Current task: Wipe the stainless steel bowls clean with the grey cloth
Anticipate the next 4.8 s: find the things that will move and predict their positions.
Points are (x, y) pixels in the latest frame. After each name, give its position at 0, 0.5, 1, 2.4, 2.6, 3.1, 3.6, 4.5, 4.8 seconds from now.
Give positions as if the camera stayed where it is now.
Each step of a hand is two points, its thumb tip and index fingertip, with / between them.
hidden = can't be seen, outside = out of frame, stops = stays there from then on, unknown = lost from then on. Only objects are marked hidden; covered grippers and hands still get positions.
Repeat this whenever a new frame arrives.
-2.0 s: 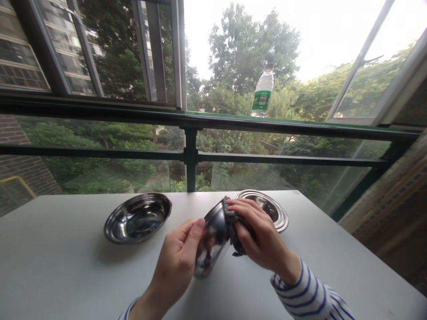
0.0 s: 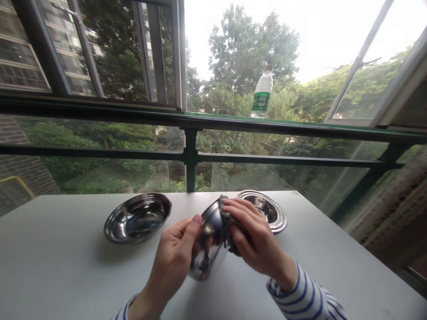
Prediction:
stainless steel bowl: (209, 238) (209, 236) (206, 236) (210, 232) (208, 228) (206, 232) (208, 231) (210, 233) (211, 232)
grey cloth: (232, 227) (236, 224) (228, 226) (224, 228) (216, 234) (218, 230) (223, 226) (227, 227) (224, 232)
left hand: (205, 217)/(208, 242) (195, 211)/(197, 229) (193, 210)/(197, 221) (208, 219)/(217, 212) (206, 218)/(212, 211) (207, 219)/(211, 213) (207, 216)/(211, 212) (211, 219)/(215, 215) (212, 223)/(218, 217)
right hand: (233, 228)/(221, 212) (237, 217)/(226, 201) (226, 234)/(214, 213) (226, 237)/(215, 217) (219, 247)/(208, 229) (222, 237)/(211, 219) (223, 229)/(212, 213) (227, 228)/(218, 213) (227, 238)/(217, 222)

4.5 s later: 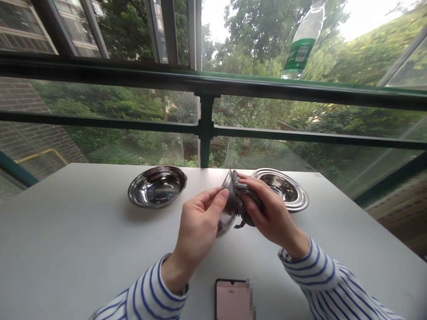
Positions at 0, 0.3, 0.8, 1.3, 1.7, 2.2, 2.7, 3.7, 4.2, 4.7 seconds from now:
grey cloth: (245, 200) (243, 204) (248, 200) (250, 199) (240, 205) (236, 213) (239, 209) (236, 210) (240, 207) (247, 203)
left hand: (230, 191)/(233, 188) (231, 194)/(236, 189) (228, 194)/(234, 193) (229, 194)/(230, 195) (228, 195)/(229, 198) (228, 192)/(231, 191) (231, 195)/(235, 191) (226, 190)/(227, 189) (230, 192)/(232, 186) (229, 194)/(234, 188)
right hand: (245, 201)/(237, 186) (245, 210)/(237, 194) (248, 202)/(240, 187) (250, 198)/(242, 183) (246, 209)/(237, 193) (239, 221)/(228, 203) (243, 212)/(232, 195) (238, 216)/(230, 196) (239, 214)/(231, 194) (246, 209)/(240, 192)

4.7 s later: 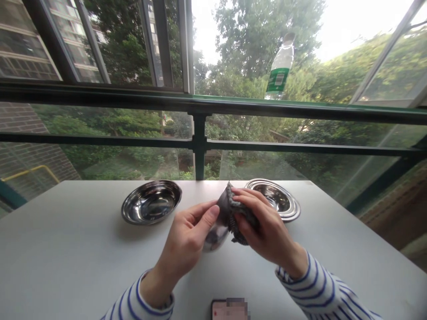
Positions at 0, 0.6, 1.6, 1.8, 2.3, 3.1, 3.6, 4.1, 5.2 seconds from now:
grey cloth: (239, 216) (234, 220) (224, 223) (230, 220) (233, 223) (249, 213) (246, 213) (232, 221) (226, 226)
left hand: (222, 208)/(227, 201) (218, 209)/(227, 210) (215, 204)/(223, 203) (219, 207)/(221, 203) (216, 203)/(218, 207) (219, 206)/(224, 215) (217, 204)/(221, 215) (213, 202)/(218, 212) (215, 202)/(219, 206)
right hand: (239, 222)/(231, 205) (237, 227)/(228, 212) (227, 241)/(216, 227) (232, 230)/(223, 214) (234, 232)/(224, 214) (246, 201)/(238, 189) (243, 212)/(234, 195) (232, 231)/(222, 210) (227, 234)/(216, 214)

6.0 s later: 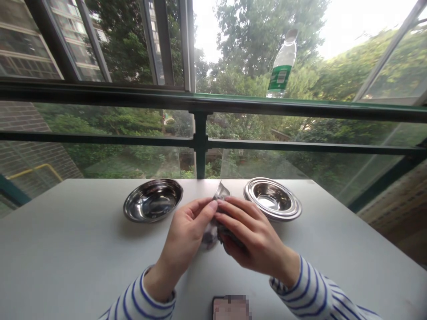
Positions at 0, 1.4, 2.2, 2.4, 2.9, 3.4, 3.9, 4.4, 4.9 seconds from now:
stainless steel bowl: (213, 216) (216, 222) (215, 206) (216, 205) (215, 212) (223, 219) (222, 222) (218, 220) (220, 216)
grey cloth: (225, 224) (239, 218) (223, 218) (227, 217) (227, 217) (244, 216) (239, 228) (229, 222) (245, 212)
left hand: (220, 204)/(223, 198) (218, 204)/(222, 207) (210, 197)/(213, 202) (212, 197)/(217, 200) (217, 204)/(223, 204) (223, 208)/(228, 211) (226, 210)/(232, 214) (219, 205)/(222, 208) (216, 202)/(220, 195)
right hand: (228, 232)/(217, 212) (238, 220)/(227, 203) (221, 248)/(207, 234) (225, 238)/(213, 224) (231, 230)/(219, 214) (240, 220)/(231, 204) (240, 229)/(229, 218) (231, 242)/(221, 227) (244, 209)/(236, 193)

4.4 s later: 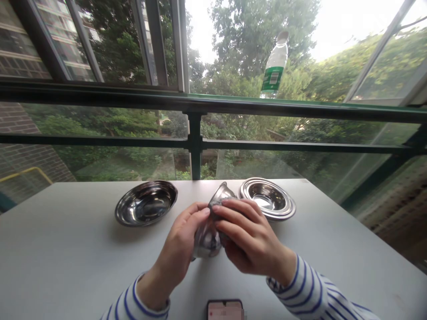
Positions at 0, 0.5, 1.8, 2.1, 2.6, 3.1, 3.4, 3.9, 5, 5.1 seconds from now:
stainless steel bowl: (212, 221) (214, 218) (211, 215) (211, 213) (212, 213) (217, 219) (223, 221) (222, 221) (210, 223) (208, 223)
grey cloth: (223, 223) (239, 213) (233, 219) (228, 220) (223, 222) (232, 218) (244, 216) (248, 214) (230, 224) (223, 223)
left hand: (213, 207)/(216, 210) (210, 204)/(214, 196) (206, 203)/(211, 199) (203, 204)/(210, 197) (205, 205)/(211, 196) (213, 210)/(219, 198) (217, 213)/(224, 201) (217, 211)/(221, 203) (207, 208)/(213, 200) (208, 208)/(213, 199)
right hand: (226, 244)/(215, 229) (239, 209)/(230, 194) (232, 226)/(221, 209) (230, 233)/(218, 217) (228, 239)/(216, 225) (234, 231)/(221, 216) (243, 216)/(230, 203) (247, 199)/(236, 189) (231, 232)/(219, 213) (228, 239)/(214, 220)

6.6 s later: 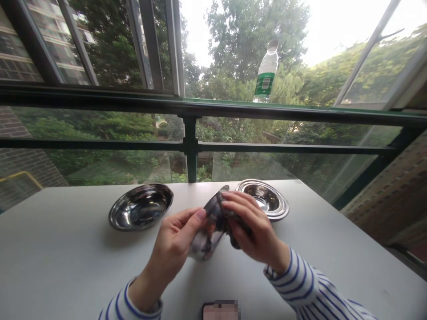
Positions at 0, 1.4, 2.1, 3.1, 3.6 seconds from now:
stainless steel bowl: (209, 224) (203, 221) hidden (197, 200) (196, 213)
grey cloth: (232, 220) (243, 212) (239, 212) (218, 215) (236, 217)
left hand: (206, 212)/(209, 221) (176, 199)/(182, 194) unknown
right hand: (233, 221)/(222, 205) (241, 209)/(230, 190) (238, 216)/(230, 193) (217, 238)/(203, 219) (239, 203)/(232, 189)

